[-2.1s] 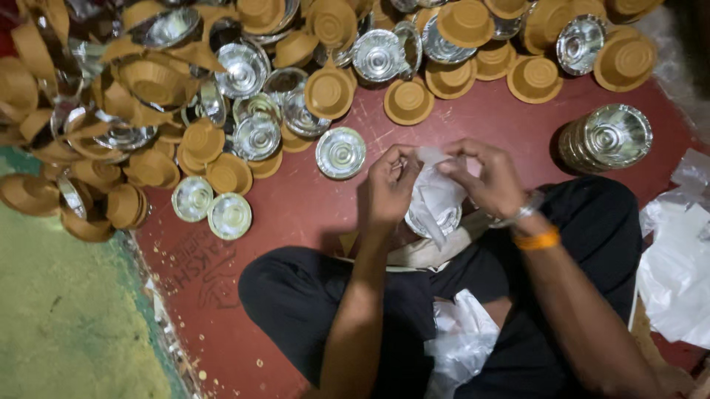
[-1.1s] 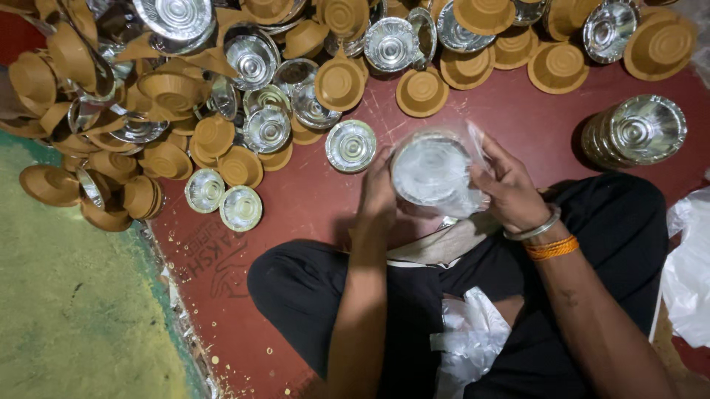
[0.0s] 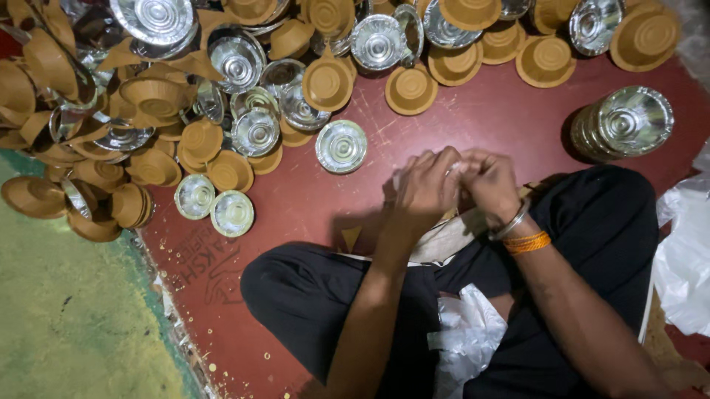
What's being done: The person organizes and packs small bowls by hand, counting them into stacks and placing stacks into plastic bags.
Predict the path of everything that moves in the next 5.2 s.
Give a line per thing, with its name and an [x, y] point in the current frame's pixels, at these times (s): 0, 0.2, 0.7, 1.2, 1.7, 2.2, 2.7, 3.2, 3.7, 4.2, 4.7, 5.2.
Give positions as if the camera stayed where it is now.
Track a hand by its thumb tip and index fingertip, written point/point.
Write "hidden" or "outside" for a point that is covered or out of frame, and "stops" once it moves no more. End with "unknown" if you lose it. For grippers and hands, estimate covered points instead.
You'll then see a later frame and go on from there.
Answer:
clear plastic bag: [455, 170] [450, 180] [446, 185] [458, 165] [468, 158] hidden hidden hidden hidden hidden hidden hidden
short stack of foil-lined bowls: [446, 197] [440, 205] [451, 196] [459, 190] [467, 180] hidden hidden hidden hidden hidden hidden hidden
few nested silver bowls: [341, 146] [341, 146] [341, 146] [341, 146] [341, 146] [341, 146] [356, 138] [683, 93] hidden hidden hidden hidden
tall stack of foil-lined bowls: [623, 123] [623, 123] [623, 123] [623, 123] [623, 123] [623, 123] [623, 123] [672, 113] [536, 128] [443, 135] [418, 135] [416, 139]
left hand: [461, 169]/[457, 159] [444, 163]/[443, 162] [426, 158]/[427, 156] [459, 159]/[454, 168] [455, 164]/[450, 169] [373, 143]/[380, 145] [365, 151]/[335, 157] [484, 162]/[472, 136] [500, 170]/[454, 120] [462, 178]/[417, 113] [438, 162]/[377, 117] [433, 160]/[374, 117]
right hand: [470, 157]/[460, 156] [448, 197]/[442, 192] [477, 171]/[472, 169] [472, 155]/[468, 146] [481, 140]/[475, 142] outside [569, 159]/[584, 128] [692, 105]/outside [547, 126]/[565, 89] [502, 137]/[494, 128] [489, 155]/[480, 141] [476, 163]/[473, 153]

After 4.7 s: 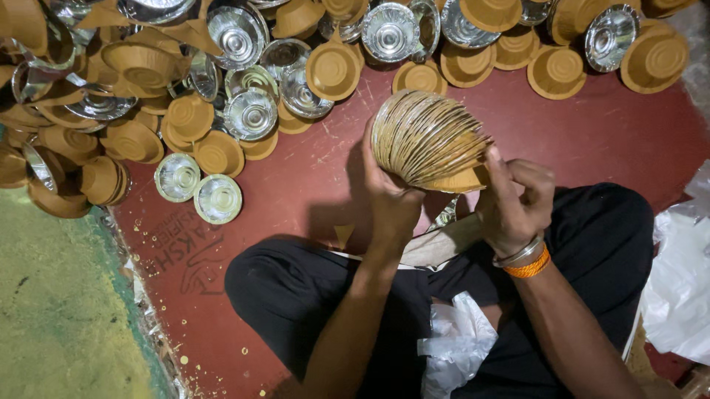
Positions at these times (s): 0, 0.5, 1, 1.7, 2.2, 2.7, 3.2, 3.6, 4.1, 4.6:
tall stack of foil-lined bowls: [428, 142] [427, 145] [427, 143] [431, 146] [432, 147] [434, 150] [341, 136] stops
clear plastic bag: [457, 341] [457, 341] [457, 341] [457, 341] [457, 341] [457, 341] [457, 341] [480, 258] [433, 209] [441, 211]
left hand: [443, 171]/[382, 116] [438, 168]/[379, 116] [439, 168]/[376, 116] [442, 166]/[381, 114] [440, 165]/[385, 114] [446, 174]/[391, 116] [353, 133]/[318, 136] [384, 149]/[361, 137] [440, 172]/[445, 167] [443, 165]/[434, 174]
right hand: [495, 168]/[491, 154] [483, 175]/[483, 166] [480, 171]/[484, 160] [478, 173]/[485, 151] [476, 178]/[486, 174] [479, 174]/[485, 167] [449, 219]/[451, 188] [497, 219]/[498, 210] [454, 212]/[455, 196] [447, 181]/[445, 179]

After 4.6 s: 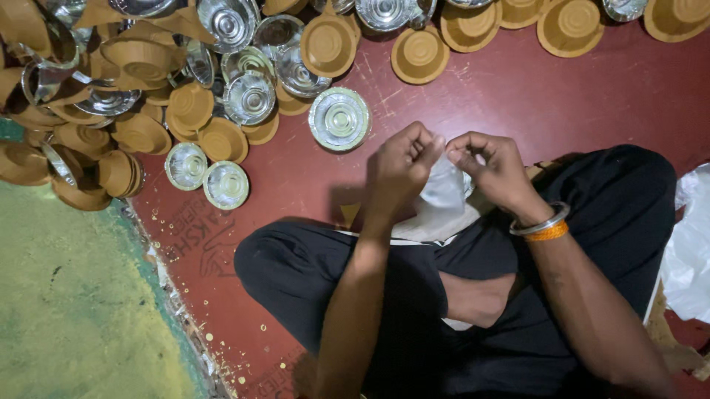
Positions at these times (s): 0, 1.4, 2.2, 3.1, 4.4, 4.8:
clear plastic bag: [444, 188] [448, 143] [446, 142] [465, 157] [465, 156] [459, 119]
short stack of foil-lined bowls: [446, 188] [446, 188] [426, 134] [450, 181] [456, 178] [459, 131]
left hand: [440, 140]/[432, 151] [441, 132]/[443, 129] [425, 149]/[413, 131] [456, 139]/[453, 137] [455, 139]/[453, 133] [463, 135]/[454, 137]
right hand: [448, 157]/[446, 155] [458, 153]/[463, 113] [483, 161]/[483, 145] [450, 171]/[446, 151] [459, 157]/[458, 141] [484, 119]/[484, 116]

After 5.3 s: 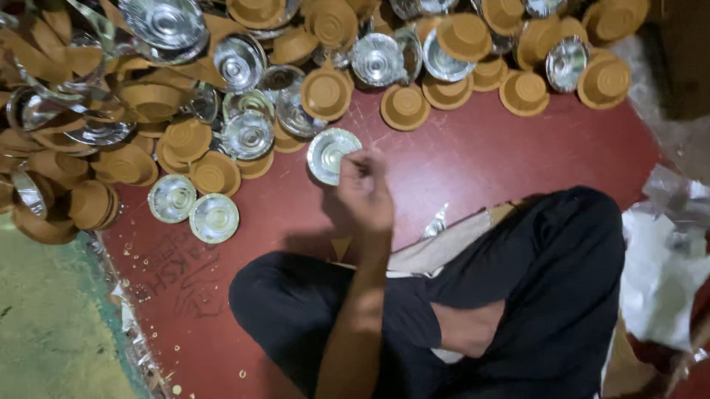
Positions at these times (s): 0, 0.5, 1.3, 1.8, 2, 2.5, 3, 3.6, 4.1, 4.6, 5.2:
tall stack of foil-lined bowls: [333, 155] [334, 166] [423, 153] [415, 153] [414, 154] [414, 155] [414, 154] [414, 155] [415, 154] [359, 164] [330, 165]
left hand: [384, 156]/[382, 159] [332, 172]/[318, 171] [426, 179]/[397, 136] [403, 171]/[378, 132] [411, 171]/[379, 131] [416, 170]/[378, 132] [416, 170]/[380, 132] [416, 168]/[380, 131] [418, 166]/[384, 126] [356, 168]/[337, 159] [449, 172]/[443, 147]

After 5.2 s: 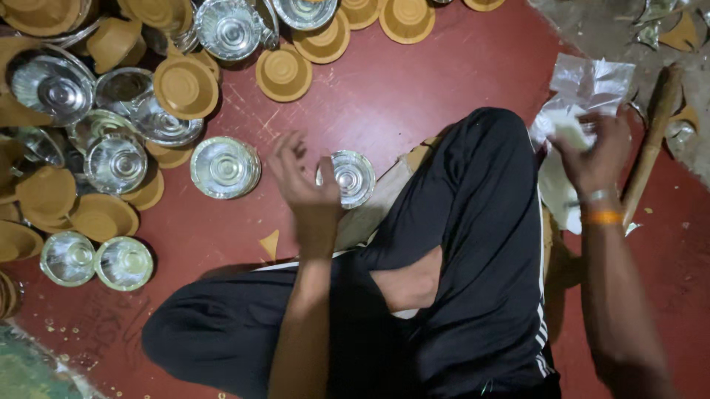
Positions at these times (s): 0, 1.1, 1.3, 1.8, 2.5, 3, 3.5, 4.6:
short stack of foil-lined bowls: [347, 180] [347, 180] [347, 180] [347, 180] [335, 175] [322, 163] [341, 196] [342, 194]
clear plastic bag: [564, 127] [325, 172] [321, 177] [329, 152] [340, 171] [318, 173] [327, 183] [322, 175]
left hand: [323, 158]/[302, 135] [299, 155]/[301, 161] [284, 151]/[291, 173] [308, 168]/[313, 172] [282, 185]/[285, 182] [282, 166]/[280, 164] [313, 168]/[308, 167] [304, 159]/[304, 165]
right hand: [555, 149]/[578, 140] [333, 160]/[333, 159] [329, 154]/[323, 158] [337, 158]/[337, 116] [381, 149]/[363, 133] [341, 167]/[339, 162] [339, 181]/[326, 172] [326, 176]/[321, 168]

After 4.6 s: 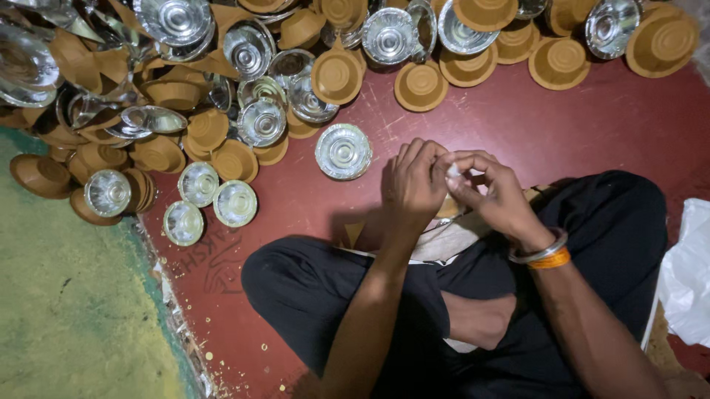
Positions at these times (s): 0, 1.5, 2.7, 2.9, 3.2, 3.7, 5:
tall stack of foil-lined bowls: [343, 152] [343, 152] [449, 142] [432, 126] [427, 130] [424, 133] [432, 142]
short stack of foil-lined bowls: [449, 202] [541, 218] hidden hidden hidden hidden hidden
clear plastic bag: [455, 175] [527, 229] hidden hidden hidden hidden hidden
left hand: [451, 154]/[445, 160] [443, 157]/[436, 160] [444, 170]/[424, 119] [428, 167]/[406, 111] [438, 155]/[394, 108] [424, 151]/[392, 109] [445, 159]/[416, 110]
right hand: [455, 178]/[453, 169] [553, 237]/[565, 195] [483, 134]/[485, 122] [480, 150]/[482, 140] [475, 156]/[471, 141] [475, 160]/[473, 139] [464, 155]/[479, 142]

